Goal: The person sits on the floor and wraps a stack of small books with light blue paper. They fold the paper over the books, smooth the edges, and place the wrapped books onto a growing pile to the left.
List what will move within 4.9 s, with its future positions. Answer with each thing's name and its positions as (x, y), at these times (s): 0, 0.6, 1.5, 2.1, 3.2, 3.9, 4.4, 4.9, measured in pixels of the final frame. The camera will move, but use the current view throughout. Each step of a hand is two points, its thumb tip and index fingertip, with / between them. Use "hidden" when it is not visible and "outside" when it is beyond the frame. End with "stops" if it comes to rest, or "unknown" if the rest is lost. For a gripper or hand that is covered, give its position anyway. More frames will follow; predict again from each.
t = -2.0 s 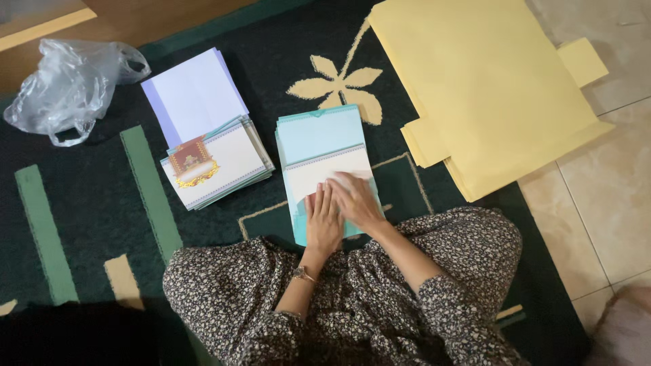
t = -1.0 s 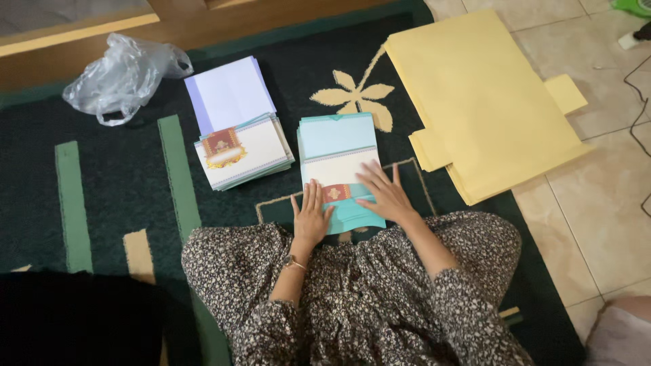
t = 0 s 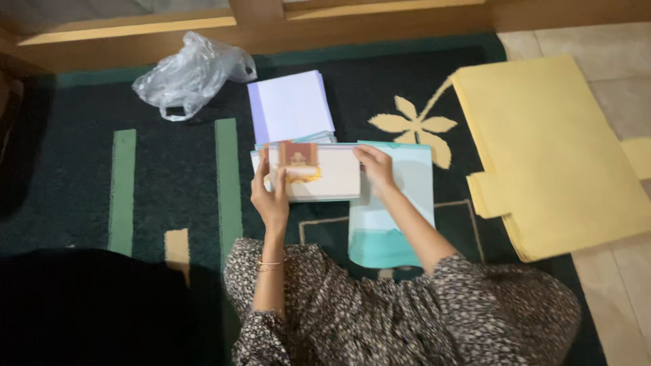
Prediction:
light blue folding card with ornate print: (314, 171) (299, 164) stops
light blue folding card with ornate print: (395, 203) (395, 203) (389, 204) (395, 205) (407, 208) (397, 219) (391, 223) (394, 224)
left hand: (284, 169)/(264, 158) (284, 175)/(250, 164) (378, 239)/(367, 209) (371, 241)/(378, 212) (369, 237)/(384, 217) (371, 239)/(366, 209) (356, 234)/(358, 227) (382, 222)/(385, 202)
right hand: (353, 149)/(357, 145) (336, 150)/(345, 131) (409, 203)/(437, 187) (401, 210)/(428, 189) (421, 178)/(425, 150) (411, 193)/(411, 187) (393, 241)/(390, 238) (395, 244)/(390, 229)

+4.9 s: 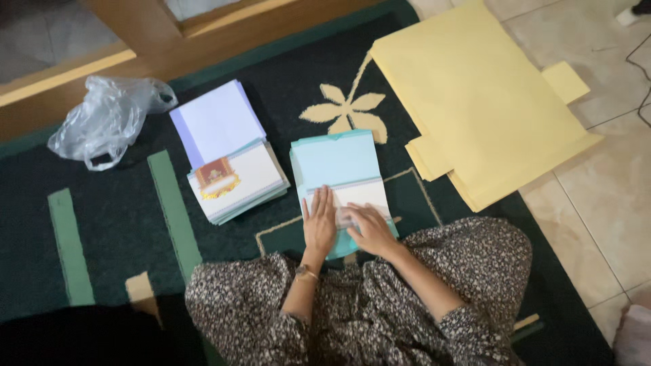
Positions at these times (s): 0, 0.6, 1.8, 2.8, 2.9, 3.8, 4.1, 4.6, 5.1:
left hand: (334, 210)/(331, 189) (337, 206)/(317, 186) (340, 214)/(314, 189) (350, 218)/(339, 196) (350, 218)/(337, 196) (354, 234)/(348, 211) (344, 229)/(347, 218) (341, 239)/(347, 225) (327, 240)/(336, 230)
right hand: (349, 228)/(341, 214) (343, 201)/(364, 174) (367, 227)/(382, 201) (355, 219)/(349, 202) (352, 222)/(343, 202) (389, 195)/(398, 183) (384, 204)/(383, 193) (362, 245)/(354, 231) (371, 231)/(366, 227)

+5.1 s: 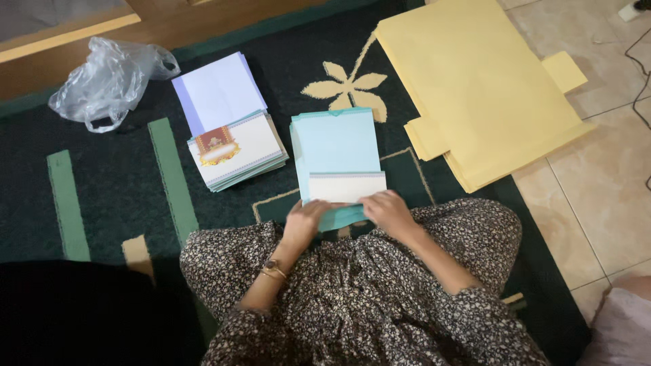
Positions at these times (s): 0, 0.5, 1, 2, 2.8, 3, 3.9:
light blue folding card with ornate print: (347, 190) (306, 177) (236, 147) stops
light blue folding card with ornate print: (337, 144) (337, 144) (337, 144) (334, 160) (339, 168) (340, 173) (343, 167)
left hand: (321, 214)/(331, 205) (263, 169)/(240, 162) (230, 158)/(199, 149) (328, 191)/(304, 168) (299, 163)/(290, 144) (334, 162)/(326, 143) (340, 177)/(321, 152)
right hand: (365, 207)/(360, 203) (337, 146)/(344, 142) (260, 139)/(263, 117) (349, 152)/(375, 135) (380, 170)/(374, 164) (378, 185)/(373, 180) (337, 174)/(346, 149)

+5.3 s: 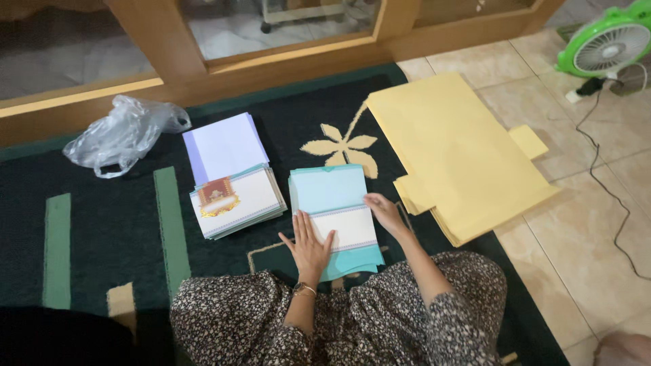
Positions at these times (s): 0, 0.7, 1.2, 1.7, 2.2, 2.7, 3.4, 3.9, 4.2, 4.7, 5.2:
light blue folding card with ornate print: (341, 234) (339, 237) (332, 232) (333, 232) (334, 235) (332, 238) (334, 247) (335, 238) (315, 230) (228, 201) (236, 203)
left hand: (335, 231)/(306, 213) (331, 238)/(303, 216) (329, 244)/(328, 236) (353, 275)/(340, 244) (348, 274)/(332, 246) (345, 279)/(314, 248) (336, 281)/(309, 252) (301, 261)/(305, 242) (276, 227)/(281, 221) (231, 189)/(188, 174) (255, 200)/(230, 188)
right hand: (363, 199)/(366, 195) (370, 260)/(364, 238) (355, 247)/(370, 246) (347, 247)/(352, 222) (340, 264)/(344, 233) (348, 242)/(365, 218) (367, 228)/(376, 224) (372, 226)/(367, 224) (351, 214)/(353, 196) (253, 187)/(262, 178) (259, 200)/(267, 179)

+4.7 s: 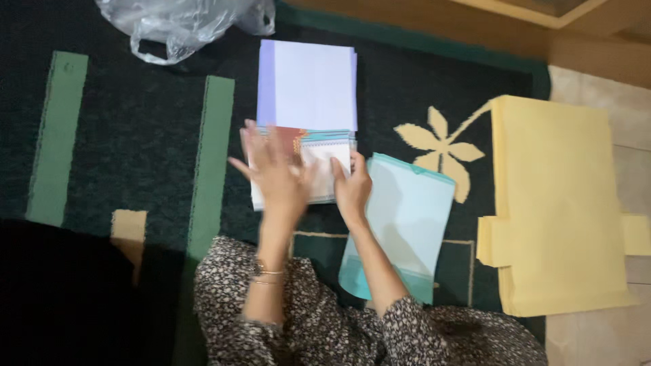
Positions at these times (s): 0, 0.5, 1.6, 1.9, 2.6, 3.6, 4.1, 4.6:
light blue folding card with ornate print: (401, 226) (401, 226) (418, 241) (418, 244) (423, 262) (416, 262) (411, 257) (411, 257)
left hand: (314, 159)/(274, 122) (328, 177)/(304, 148) (401, 271)/(400, 235) (389, 258)/(397, 235) (384, 248)/(378, 224) (399, 250)/(406, 225) (401, 248)/(400, 218) (399, 248)/(398, 218)
right hand: (334, 161)/(348, 154) (333, 179)/(355, 159) (416, 245)/(448, 236) (409, 245)/(445, 234) (454, 226)/(455, 222) (403, 265)/(409, 243) (419, 236)/(450, 221) (433, 232)/(443, 227)

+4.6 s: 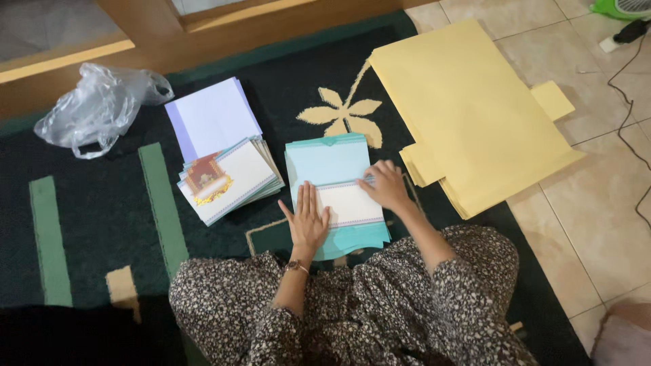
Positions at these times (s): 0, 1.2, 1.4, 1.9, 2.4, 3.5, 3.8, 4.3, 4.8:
light blue folding card with ornate print: (344, 210) (341, 209) (340, 207) (340, 207) (338, 208) (282, 196) (232, 180) (229, 175) (227, 175)
light blue folding card with ornate print: (328, 161) (328, 161) (328, 161) (328, 161) (328, 161) (328, 161) (328, 161) (328, 161) (330, 192)
left hand: (327, 207)/(313, 185) (329, 205)/(306, 188) (352, 240)/(351, 216) (352, 243)/(337, 218) (339, 242)/(314, 218) (225, 192)/(227, 192) (196, 190)/(171, 193) (207, 176)/(173, 168) (330, 230)/(304, 198)
right hand: (357, 184)/(365, 176) (365, 220)/(376, 217) (363, 216)/(383, 207) (336, 248)/(338, 214) (350, 224)/(365, 194) (298, 155)/(300, 156) (230, 137)/(237, 136) (287, 144)/(296, 124) (355, 164)/(374, 158)

